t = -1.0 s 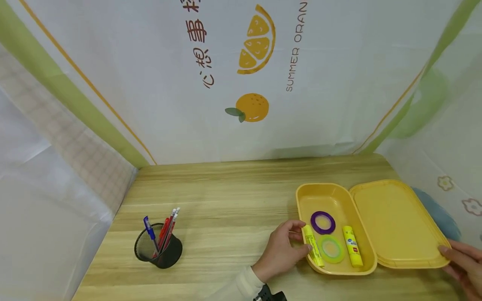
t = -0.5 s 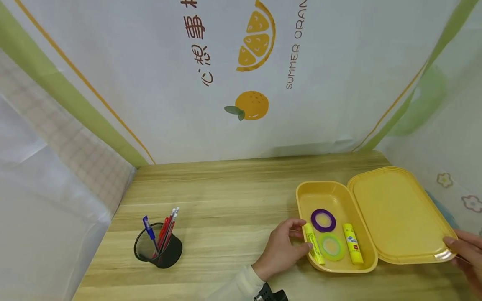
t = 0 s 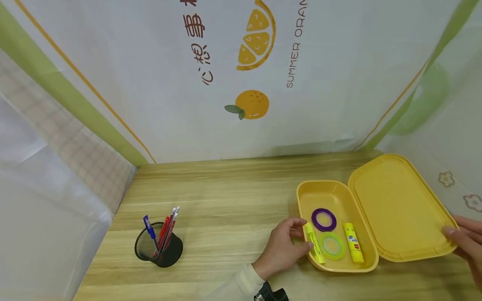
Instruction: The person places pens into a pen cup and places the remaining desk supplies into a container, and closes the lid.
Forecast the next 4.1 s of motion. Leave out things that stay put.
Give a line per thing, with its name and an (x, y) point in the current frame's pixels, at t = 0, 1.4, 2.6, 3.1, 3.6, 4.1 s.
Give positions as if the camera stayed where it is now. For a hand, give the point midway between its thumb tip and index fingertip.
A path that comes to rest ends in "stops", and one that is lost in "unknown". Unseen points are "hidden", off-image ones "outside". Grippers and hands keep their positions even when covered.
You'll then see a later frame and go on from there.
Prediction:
yellow plastic container lid: hidden (370, 208) (342, 212) (341, 212) (340, 219) (339, 223)
left hand: (307, 235) (315, 217) (326, 214) (321, 217) (311, 218) (306, 224)

